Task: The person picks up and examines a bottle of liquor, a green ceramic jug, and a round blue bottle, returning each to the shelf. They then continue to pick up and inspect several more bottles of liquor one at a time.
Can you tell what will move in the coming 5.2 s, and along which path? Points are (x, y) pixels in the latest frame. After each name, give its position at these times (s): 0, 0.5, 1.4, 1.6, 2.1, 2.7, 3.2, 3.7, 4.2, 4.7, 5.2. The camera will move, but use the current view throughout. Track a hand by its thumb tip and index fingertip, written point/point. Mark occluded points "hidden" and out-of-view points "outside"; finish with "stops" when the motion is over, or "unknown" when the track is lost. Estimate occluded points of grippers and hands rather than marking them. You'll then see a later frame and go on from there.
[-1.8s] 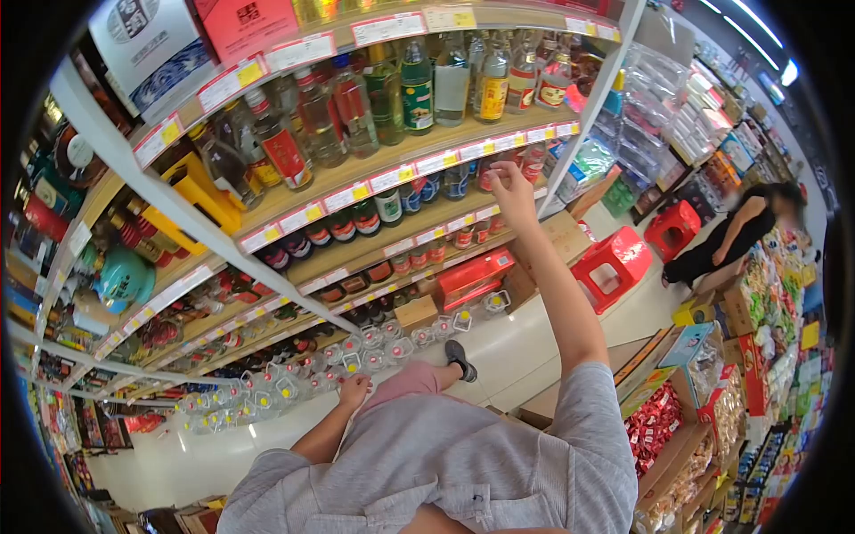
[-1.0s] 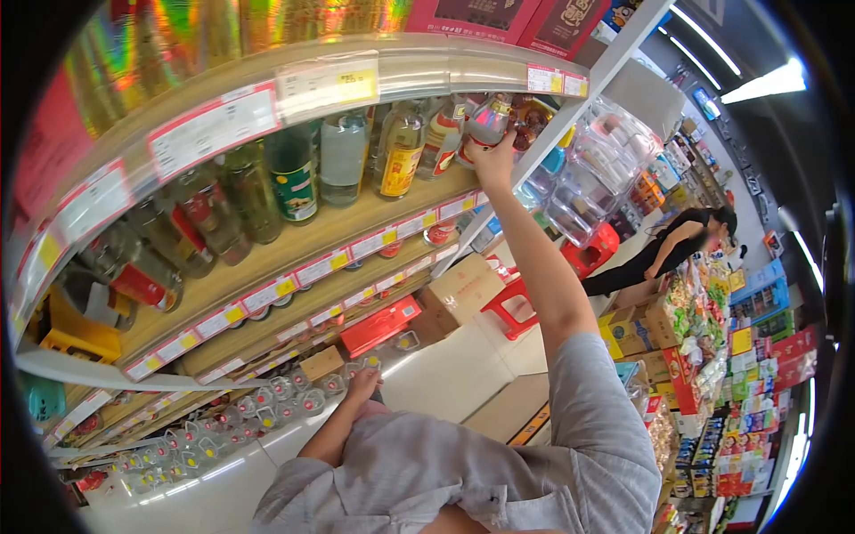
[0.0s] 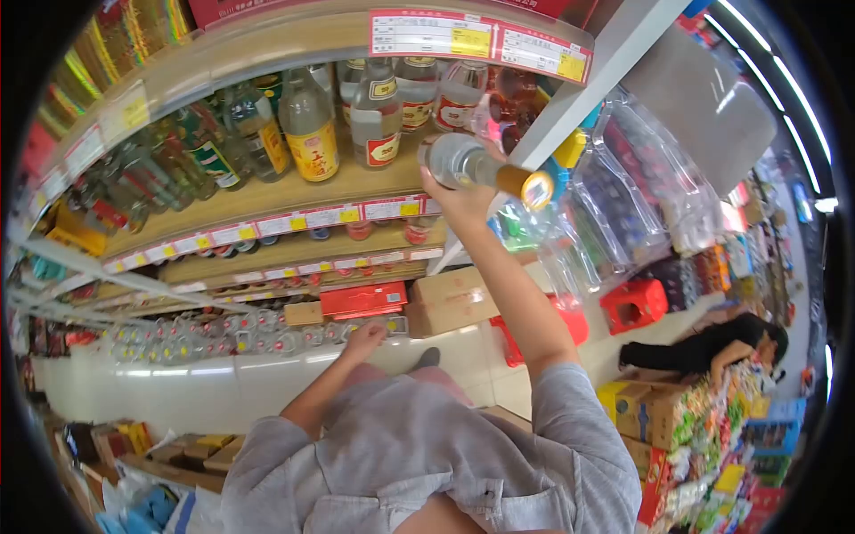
clear liquor bottle with red and cream label and gold cap: (474, 167) (472, 299) (173, 447) (166, 447) (160, 447) (161, 448) (151, 458) (143, 477) (163, 484) stops
left hand: (383, 330)/(383, 329) (404, 362)/(364, 280) (182, 393)/(221, 312) (178, 405)/(203, 320) (184, 416)/(195, 334) (221, 456)/(205, 329) (196, 471)/(199, 354) (197, 494)/(188, 361) (214, 496)/(215, 374) (206, 498)/(207, 381) unknown
right hand: (419, 178)/(467, 142) (417, 356)/(437, 250) (225, 494)/(255, 339) (217, 487)/(246, 341) (208, 474)/(217, 355) (204, 474)/(218, 354) (207, 486)/(217, 370) (203, 503)/(193, 408) (228, 510)/(228, 406) (225, 507)/(235, 390) (229, 512)/(234, 404)

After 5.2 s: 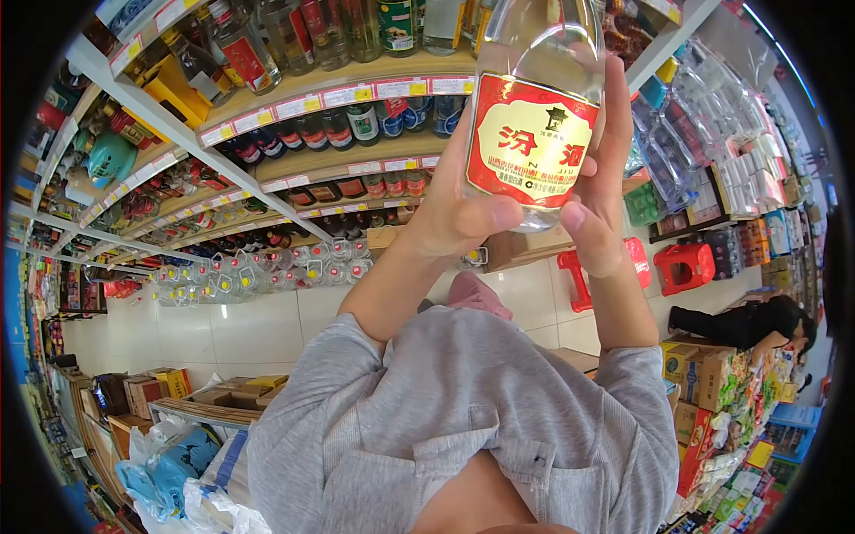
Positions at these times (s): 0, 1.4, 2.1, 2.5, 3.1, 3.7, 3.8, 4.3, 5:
clear liquor bottle with red and cream label and gold cap: (537, 104) (619, 161) (616, 62) (598, 44) (583, 33) stops
right hand: (562, 209)/(613, 64) (638, 197)/(632, 110) (591, 62)/(623, 52) (580, 42)/(609, 35) (565, 31)/(598, 23) (568, 31)/(602, 16) (568, 33)/(605, 18) (569, 72)/(589, 54) (466, 203)/(459, 202)

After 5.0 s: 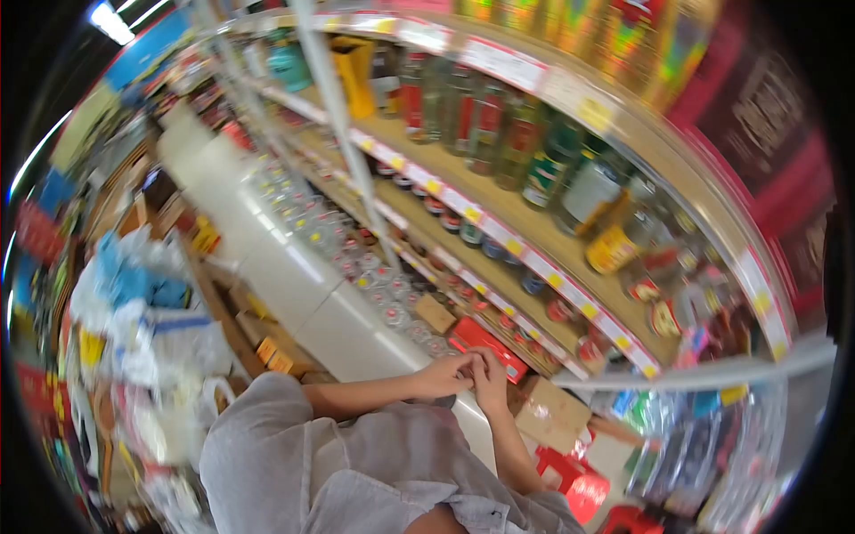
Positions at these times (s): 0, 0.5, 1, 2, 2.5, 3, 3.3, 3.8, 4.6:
left hand: (474, 382)/(480, 368) (430, 360)/(423, 325) (348, 292)/(354, 276) (245, 216)/(254, 212) (251, 164)/(256, 163) (247, 144)/(253, 142) (238, 155)/(245, 154) (230, 182)/(236, 183) (236, 162)/(244, 160)
right hand: (473, 360)/(472, 353) (430, 328)/(415, 333) (335, 285)/(329, 283) (253, 203)/(258, 204) (277, 84)/(290, 61) (277, 82)/(280, 57) (281, 85)/(287, 62) (282, 85)/(298, 69) (266, 72)/(279, 56)

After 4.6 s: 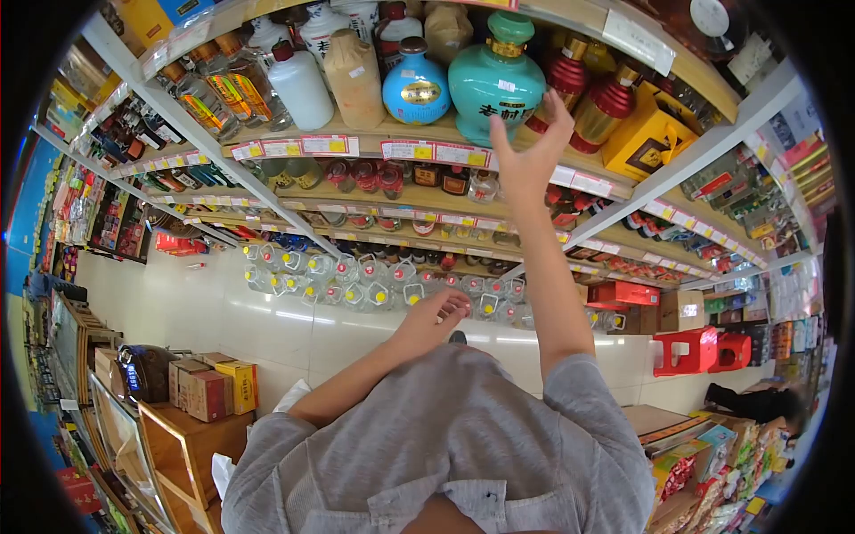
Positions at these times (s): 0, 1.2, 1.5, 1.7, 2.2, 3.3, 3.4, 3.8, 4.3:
green ceramic jug with gold collar: (496, 87) (516, 108) (555, 156) (558, 244) (552, 304) (502, 318) (502, 316) (501, 315) (502, 309)
left hand: (464, 312)/(465, 299) (459, 213)/(461, 199) (450, 189)/(471, 185) (454, 212)/(511, 233) (473, 318)/(531, 311) (446, 354)/(491, 321) (447, 351)/(490, 321) (452, 353)/(486, 312) (456, 344)/(487, 304)
right hand: (486, 117)/(552, 90) (539, 89)/(554, 81) (627, 162)/(620, 142) (665, 229)/(639, 200) (627, 234)/(590, 220) (540, 232)/(491, 248) (546, 231)/(498, 242) (543, 232)/(494, 244) (541, 224)/(492, 236)

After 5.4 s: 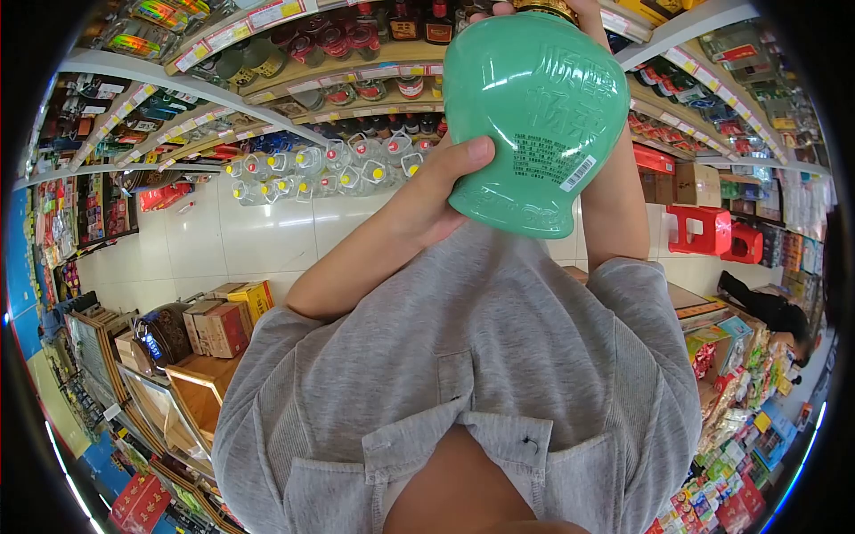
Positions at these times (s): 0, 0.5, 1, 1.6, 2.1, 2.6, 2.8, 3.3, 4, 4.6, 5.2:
green ceramic jug with gold collar: (534, 116) (526, 110) (529, 116) (497, 157) (538, 27) outside outside outside outside outside outside
left hand: (490, 139)/(512, 109) (481, 135)/(501, 107) (445, 165)/(511, 129) (495, 142)/(550, 122) (410, 53)/(464, 32) outside outside outside outside outside (465, 104)/(457, 86)
right hand: outside outside outside (641, 108)/(559, 58) outside unknown

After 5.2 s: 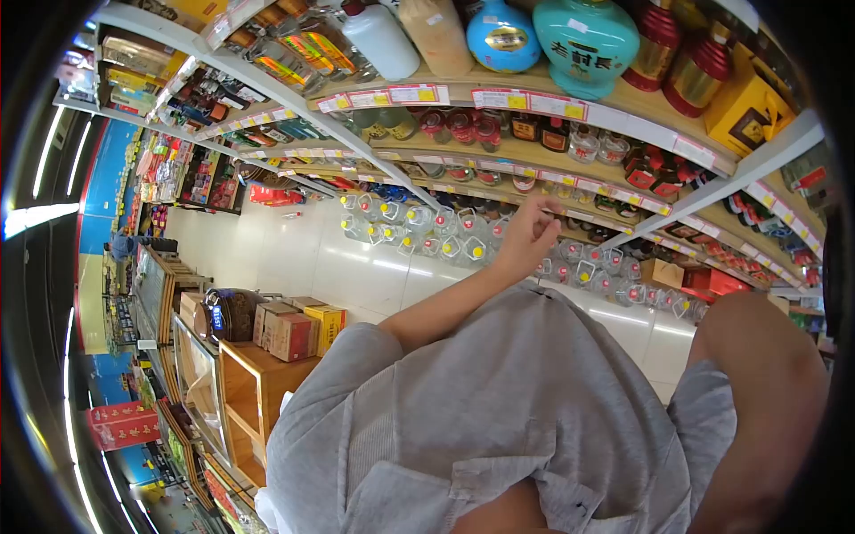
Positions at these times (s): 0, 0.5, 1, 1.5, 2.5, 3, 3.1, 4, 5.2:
round blue bottle with gold emblem: (504, 36) (504, 36) (504, 36) (501, 37) (496, 26) (509, 17) (496, 16) (495, 53) (450, 182)
left hand: (557, 227)/(555, 208) (567, 240)/(563, 221) (515, 163)/(501, 139) (483, 89)/(472, 69) (451, 59)/(392, 33) (444, 61)/(386, 41) (464, 78)/(434, 55) (466, 74)/(475, 62) (367, 161)/(463, 162)

